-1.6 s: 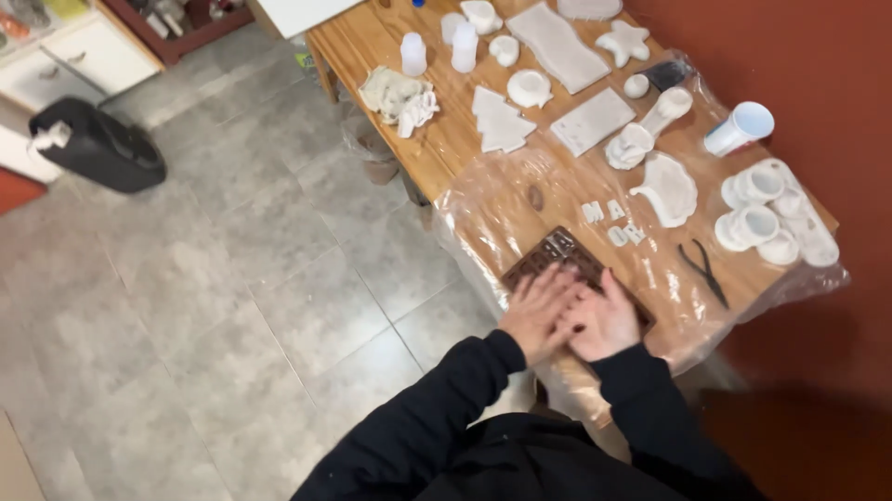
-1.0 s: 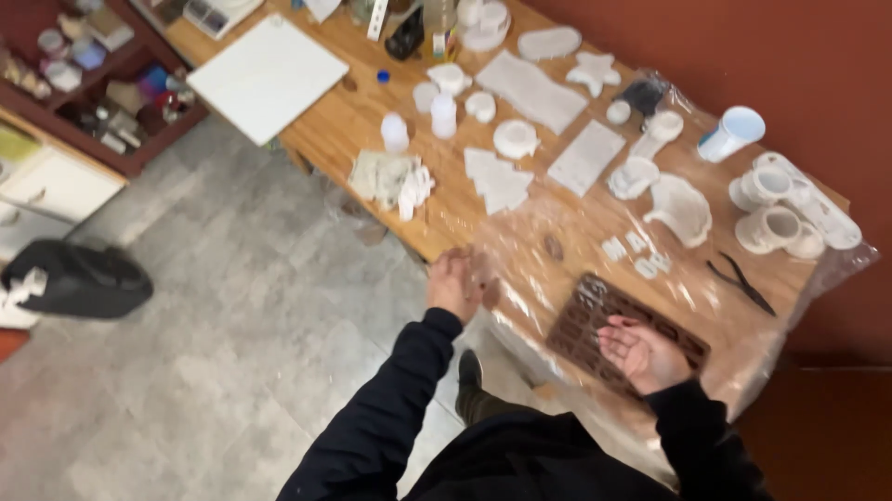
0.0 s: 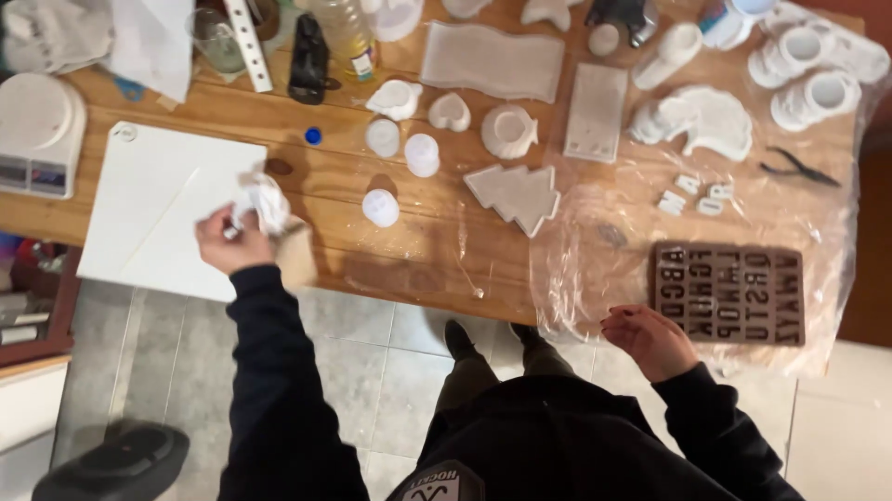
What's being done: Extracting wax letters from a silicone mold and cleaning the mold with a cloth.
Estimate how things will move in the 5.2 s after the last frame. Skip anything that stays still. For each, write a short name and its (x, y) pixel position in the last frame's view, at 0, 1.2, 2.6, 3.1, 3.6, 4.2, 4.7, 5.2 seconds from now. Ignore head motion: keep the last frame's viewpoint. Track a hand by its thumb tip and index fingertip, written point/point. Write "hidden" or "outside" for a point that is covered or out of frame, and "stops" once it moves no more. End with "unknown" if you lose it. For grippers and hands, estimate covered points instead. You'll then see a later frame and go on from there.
brown silicone alphabet mold: (728, 294) (771, 253) (746, 259) (758, 253) (766, 202) (769, 211) (829, 227) outside
stained off-white cloth: (279, 234) (266, 213) (266, 213) (266, 213) (266, 213) (266, 213) (279, 208) (450, 230)
crumpled white paper towel: (262, 202) (318, 157) stops
left hand: (250, 215)/(242, 211) (626, 315)/(624, 303) (772, 277)/(780, 236) (726, 219)/(718, 213) (775, 232)/(775, 209) (406, 259)/(400, 244) (292, 218)/(250, 204) (414, 270)/(406, 254)
right hand: (635, 316)/(617, 312) (807, 284)/(807, 273) (770, 290)/(785, 267) (827, 260)/(826, 225) (809, 248)/(823, 209) (823, 215)/(812, 210) unknown

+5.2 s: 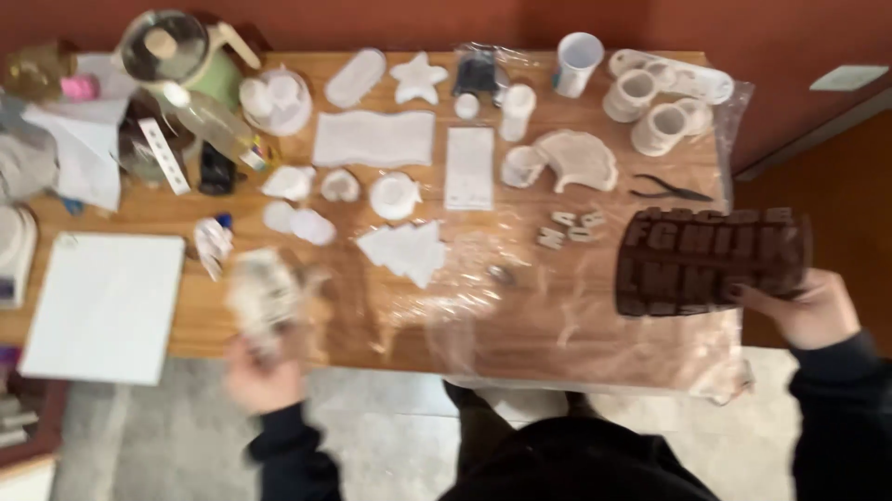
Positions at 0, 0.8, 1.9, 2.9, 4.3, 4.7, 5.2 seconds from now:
brown silicone alphabet mold: (711, 262) (530, 237) (483, 235) (565, 213) (628, 263) (625, 273) (620, 254)
stained off-white cloth: (268, 295) (625, 302) (727, 207) (633, 209) (667, 209) (647, 198) (668, 217)
left hand: (255, 334)/(250, 320) (517, 274)/(505, 251) (482, 267)/(463, 238) (564, 227)/(564, 212) (601, 249)/(590, 213) (612, 260)/(608, 228) (602, 259)/(602, 234)
right hand: (743, 296)/(738, 279) (607, 238)/(586, 215) (773, 147)/(764, 144) (680, 228)/(667, 206) (676, 222)/(665, 205) (666, 215)/(662, 204) (683, 209)/(678, 188)

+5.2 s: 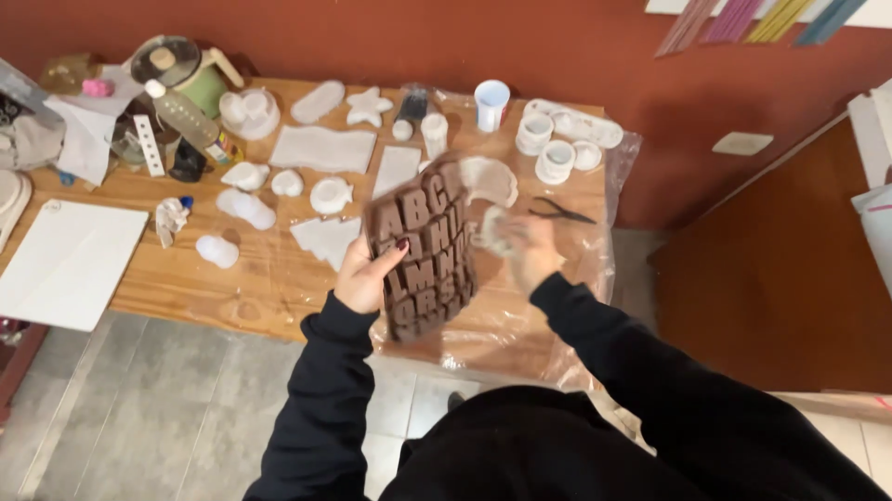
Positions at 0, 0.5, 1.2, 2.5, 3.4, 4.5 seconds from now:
brown silicone alphabet mold: (422, 248) (421, 237) (423, 204) (435, 172) (454, 169) (452, 185)
stained off-white cloth: (493, 232) (508, 216) (479, 286) (493, 275) (530, 253) (464, 273)
left hand: (404, 249)/(410, 230) (400, 239)/(404, 218) (389, 191)/(404, 168) (389, 157)/(406, 133) (378, 143)/(407, 124) (431, 204)/(431, 191)
right hand: (505, 226)/(502, 209) (518, 227)/(524, 207) (485, 290)/(463, 271) (492, 285)/(488, 278) (528, 228)/(524, 212) (479, 278)/(455, 260)

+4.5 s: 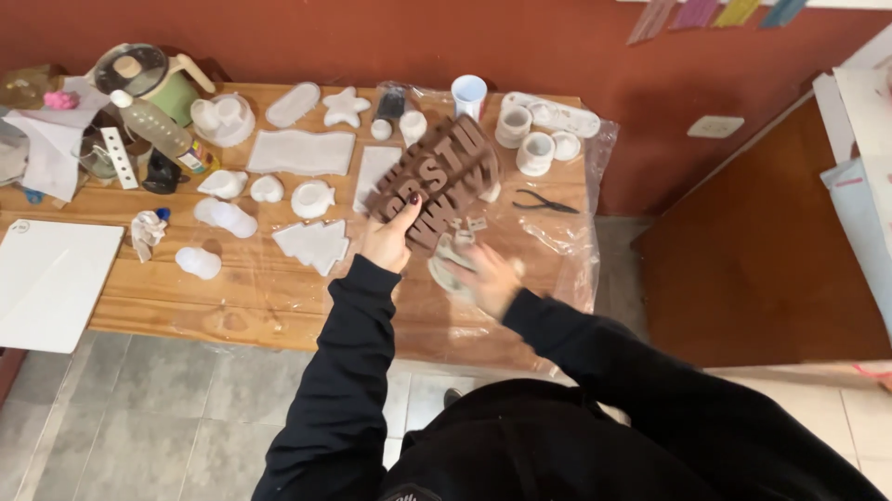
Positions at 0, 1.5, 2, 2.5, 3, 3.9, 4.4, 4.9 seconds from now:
brown silicone alphabet mold: (435, 181) (446, 187) (405, 227) (424, 227) (435, 215) (414, 219) (406, 233) (429, 215)
stained off-white cloth: (452, 270) (499, 202) (462, 283) (423, 211) (429, 255) (459, 182) (479, 215) (490, 254)
left hand: (415, 202)/(414, 188) (412, 244)/(436, 238) (323, 211)/(356, 193) (363, 185)/(396, 174) (376, 182)/(402, 160) (367, 184)/(405, 170) (346, 184)/(388, 179) (407, 187)/(423, 161)
right hand: (466, 274)/(442, 258) (461, 155)/(453, 128) (481, 285)/(454, 285) (444, 236)/(435, 206) (445, 266)/(439, 240) (480, 205)/(487, 173) (495, 230)/(487, 203) (487, 244)/(483, 234)

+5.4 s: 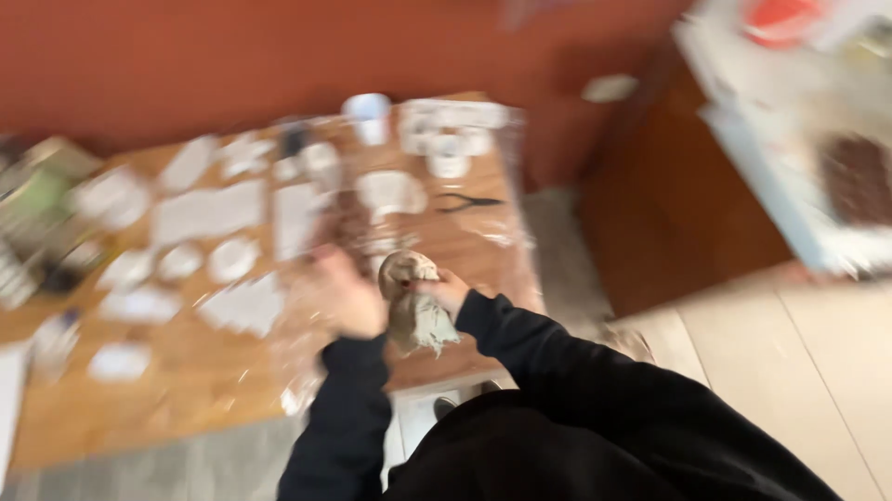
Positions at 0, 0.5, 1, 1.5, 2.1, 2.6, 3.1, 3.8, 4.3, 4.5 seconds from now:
brown silicone alphabet mold: (346, 237) (630, 169) outside (869, 110) (856, 116) (856, 116) hidden hidden hidden hidden
stained off-white cloth: (418, 299) (596, 307) (798, 238) outside (839, 221) (863, 175) (667, 266) (504, 306) (488, 269) (488, 269)
small brown grid mold: (857, 178) (857, 178) (857, 178) outside (809, 146) (873, 84) hidden hidden hidden hidden
left hand: (363, 273)/(338, 245) (511, 161)/(539, 138) (814, 78)/(826, 76) (790, 54)/(798, 62) (663, 157)/(646, 131) (503, 439)/(497, 440) (433, 489)/(419, 489) (349, 463)/(360, 458) (246, 343)/(232, 337) (237, 319)/(227, 313)
right hand: (415, 285)/(407, 278) (642, 278)/(619, 253) (846, 198)/(861, 206) outside (869, 174)/(863, 170) (887, 135)/(861, 123) (658, 254)/(643, 243) (452, 283)/(444, 260) (342, 297)/(337, 290) (331, 298)/(328, 292)

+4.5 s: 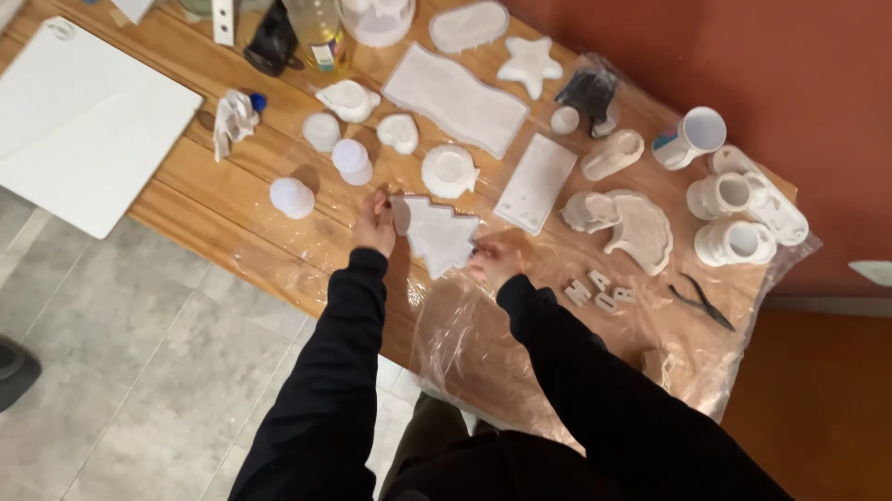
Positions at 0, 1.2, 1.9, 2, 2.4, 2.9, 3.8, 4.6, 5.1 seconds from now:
white tree-shaped mold: (435, 234) (570, 465) outside outside outside (619, 496) outside outside (630, 497)
left hand: (386, 211)/(379, 195) (463, 360)/(467, 343) (498, 399)/(499, 371) (501, 400)/(501, 373) (527, 428)/(523, 386) (515, 412)/(525, 384) (523, 420)/(532, 389) (533, 440)/(538, 405) (509, 421)/(523, 387)
right hand: (475, 260)/(475, 249) (564, 400)/(562, 369) (592, 423)/(588, 388) (593, 422)/(589, 386) (594, 435)/(590, 393) (599, 427)/(595, 388) (595, 420)/(578, 392) (588, 431)/(575, 386) (600, 427)/(587, 380)

